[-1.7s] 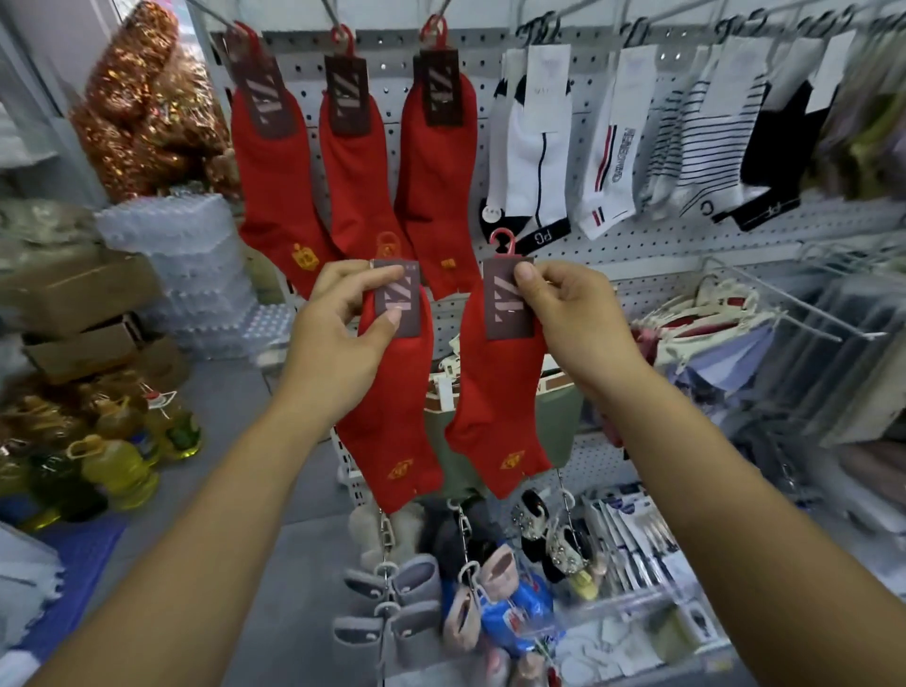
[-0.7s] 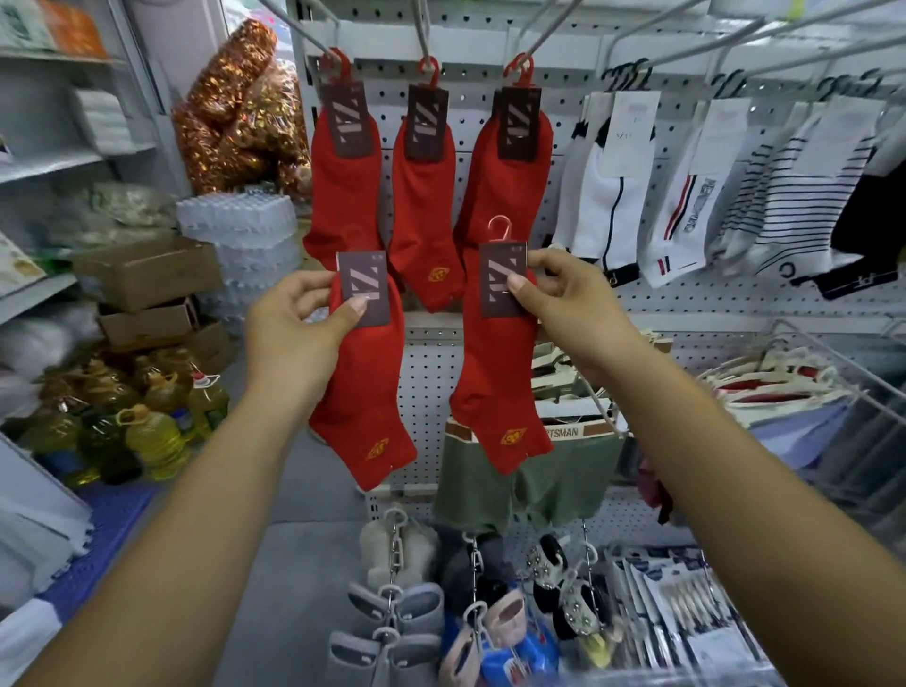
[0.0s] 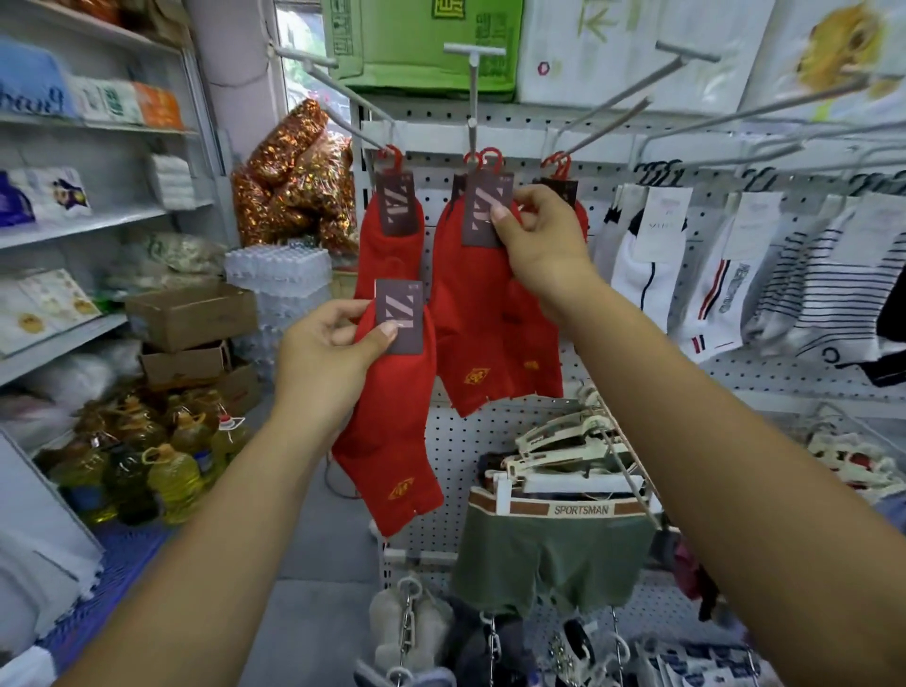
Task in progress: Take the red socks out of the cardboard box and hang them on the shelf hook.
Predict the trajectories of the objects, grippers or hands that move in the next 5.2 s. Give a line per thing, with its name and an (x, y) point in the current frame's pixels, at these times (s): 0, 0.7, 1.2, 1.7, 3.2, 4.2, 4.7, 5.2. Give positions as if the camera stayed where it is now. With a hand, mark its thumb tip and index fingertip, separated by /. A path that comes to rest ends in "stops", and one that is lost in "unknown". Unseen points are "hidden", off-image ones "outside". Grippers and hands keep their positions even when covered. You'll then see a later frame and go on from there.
red socks with dark tag and gold diamond emblem: (471, 290) (476, 206) hidden hidden hidden hidden hidden hidden
red socks with dark tag and gold diamond emblem: (392, 408) (436, 360) (465, 295) (457, 293) hidden hidden hidden hidden
left hand: (394, 331)/(384, 311) (434, 267)/(434, 261) (385, 160)/(368, 120) (385, 226)/(362, 179) outside outside outside outside
right hand: (496, 209)/(496, 203) (464, 254)/(466, 236) (490, 199)/(484, 153) (481, 221)/(495, 173) unknown

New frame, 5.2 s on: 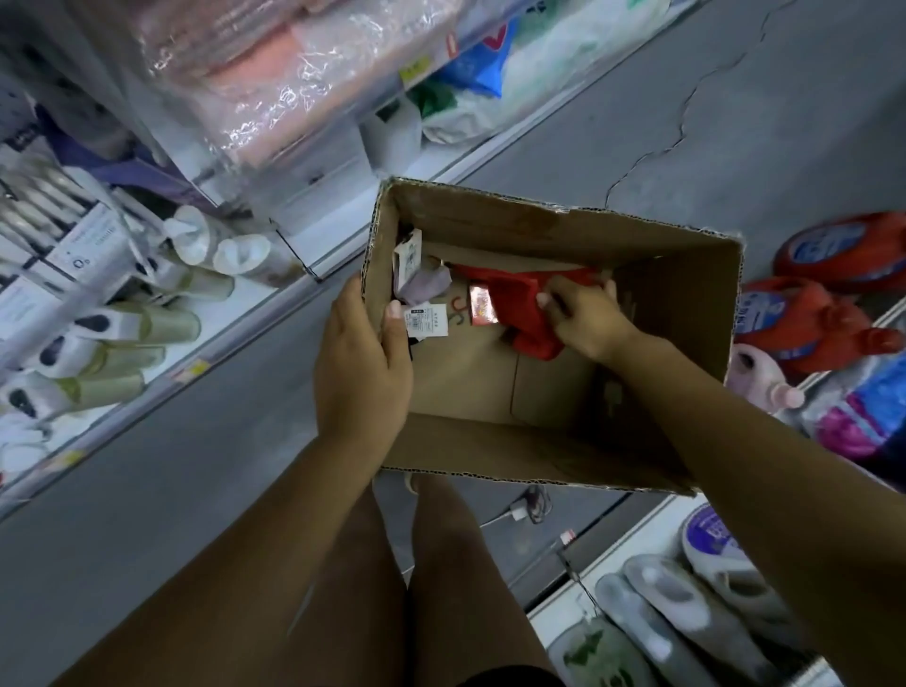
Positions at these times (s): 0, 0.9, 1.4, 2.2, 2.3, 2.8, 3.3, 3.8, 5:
red socks with dark tag and gold characters: (524, 295) (497, 369) (500, 400) outside outside hidden hidden hidden hidden
red socks with red and gold tag: (517, 312) (528, 356) (586, 365) outside outside hidden hidden hidden hidden
left hand: (390, 302)/(355, 272) (392, 310)/(360, 281) (479, 348)/(465, 373) unknown
right hand: (542, 295)/(542, 304) (510, 381)/(520, 361) (553, 444)/(551, 377) unknown

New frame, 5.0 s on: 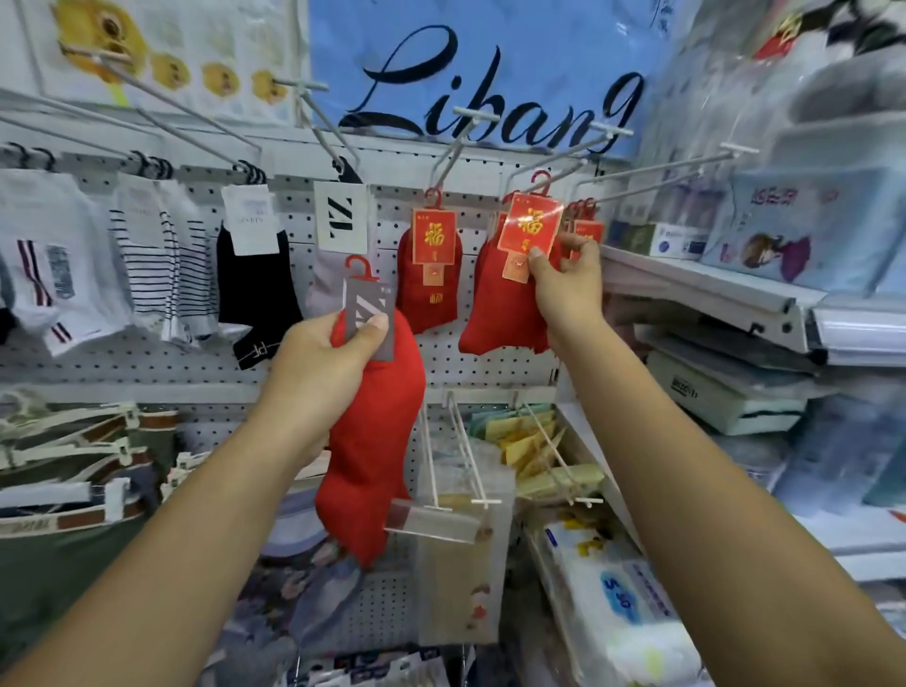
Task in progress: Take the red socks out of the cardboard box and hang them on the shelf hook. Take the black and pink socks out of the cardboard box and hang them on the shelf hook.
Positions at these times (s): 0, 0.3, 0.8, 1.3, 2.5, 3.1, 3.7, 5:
red socks with dark tag and gold characters: (375, 418) (378, 413) (375, 406) (230, 405) outside outside outside hidden
left hand: (381, 315)/(396, 327) (389, 306)/(405, 321) (383, 297)/(404, 305) (171, 315)/(216, 322) outside outside outside outside
right hand: (536, 249)/(554, 239) (531, 256)/(544, 244) (496, 304)/(495, 302) (230, 340)/(225, 324) outside outside outside outside

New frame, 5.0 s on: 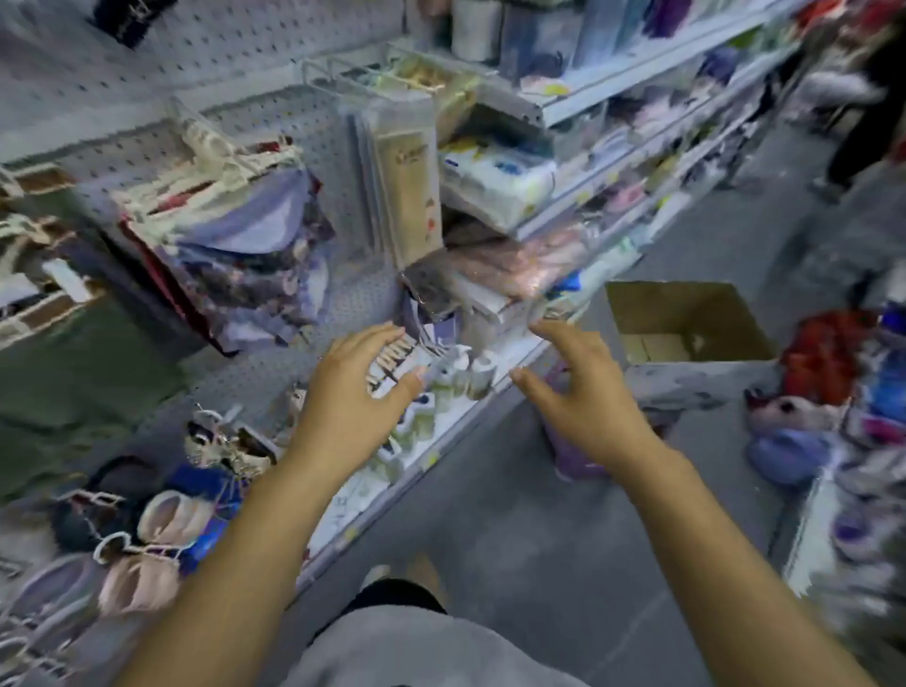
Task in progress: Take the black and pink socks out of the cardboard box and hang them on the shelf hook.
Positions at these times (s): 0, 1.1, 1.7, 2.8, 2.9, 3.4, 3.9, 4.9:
black socks with white tag: hidden (602, 373) (602, 373) (600, 372) (602, 369) (654, 321) (651, 300) (657, 356)
pink socks with bear design: hidden (640, 294) (603, 339) (610, 358) (610, 355) (676, 301) (716, 290) (710, 348)
left hand: (424, 371)/(404, 340) (630, 303)/(614, 312) (618, 318)/(616, 333) (617, 318)/(620, 327) (618, 318)/(619, 328) (660, 273)/(652, 304) (649, 287)/(648, 293) (676, 350)/(672, 346)
right hand: (515, 375)/(529, 332) (682, 312)/(679, 317) (608, 340)/(609, 348) (596, 359)/(599, 372) (598, 356)/(600, 368) (668, 311)/(658, 323) (707, 300)/(692, 301) (712, 344)/(696, 351)

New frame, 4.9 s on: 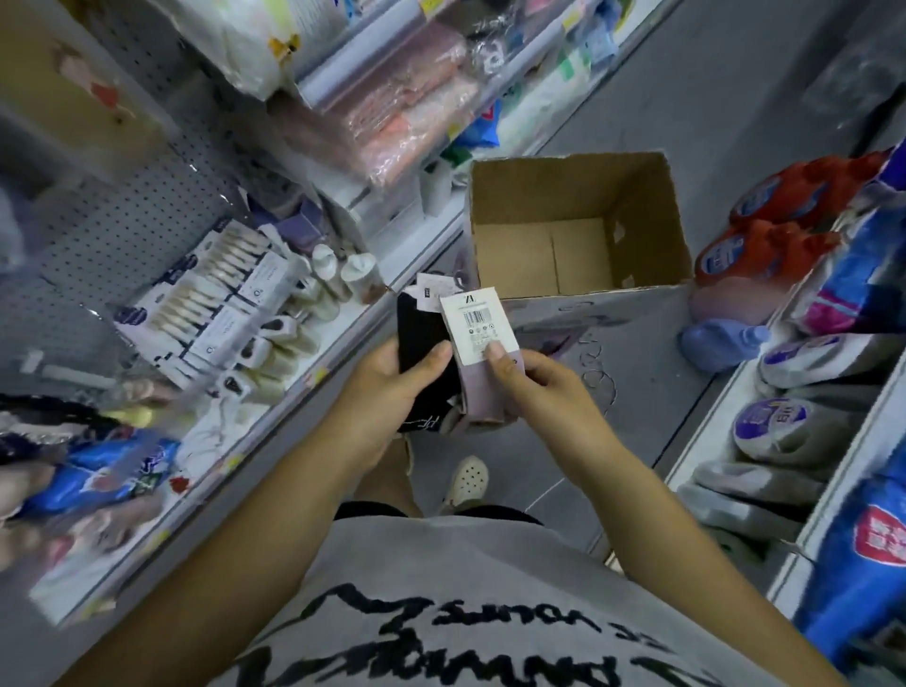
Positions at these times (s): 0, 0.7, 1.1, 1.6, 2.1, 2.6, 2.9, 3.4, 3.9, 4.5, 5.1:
black socks with white tag: (425, 354) (31, 531) outside outside outside outside hidden hidden hidden hidden hidden
pink socks with bear design: (484, 357) (88, 471) outside outside outside outside hidden hidden hidden hidden hidden
left hand: (448, 348)/(455, 332) outside outside outside outside unknown
right hand: (493, 347)/(472, 354) (59, 468)/(59, 464) outside outside outside unknown

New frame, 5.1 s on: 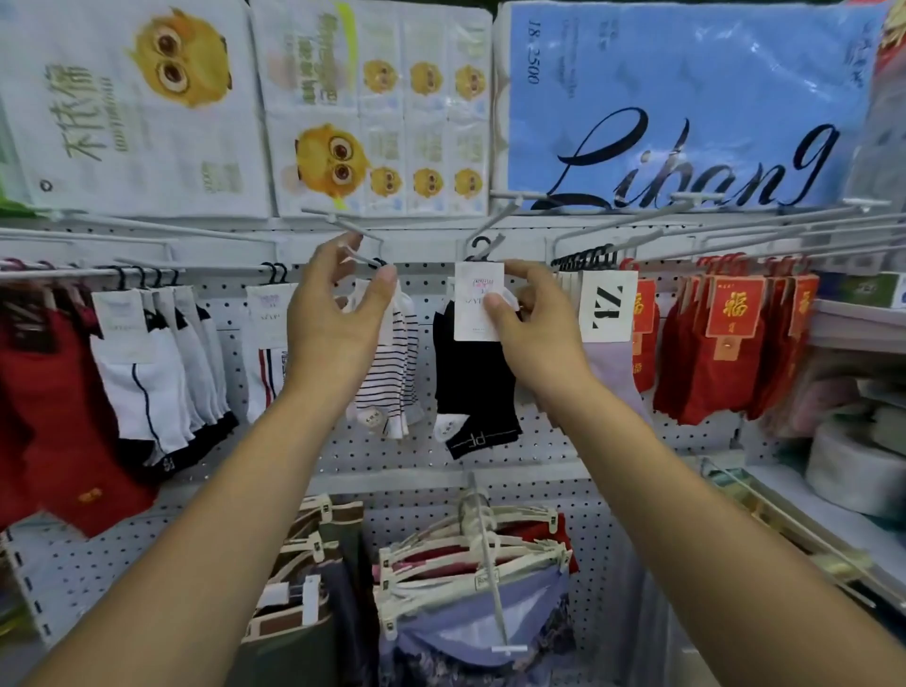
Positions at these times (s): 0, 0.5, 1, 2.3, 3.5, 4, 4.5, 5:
left hand: (387, 266)/(364, 243) (384, 334)/(370, 299) (382, 354)/(374, 306) (607, 349)/(556, 299) (741, 380)/(734, 324) (741, 357)/(738, 306) (534, 376)/(523, 354) (133, 358)/(100, 350)
right hand: (494, 292)/(500, 266) (458, 323)/(473, 282) (457, 338)/(470, 293) (653, 352)/(650, 316) (774, 331)/(806, 285) (774, 326)/(773, 292) (599, 363)/(594, 342) (274, 337)/(309, 322)

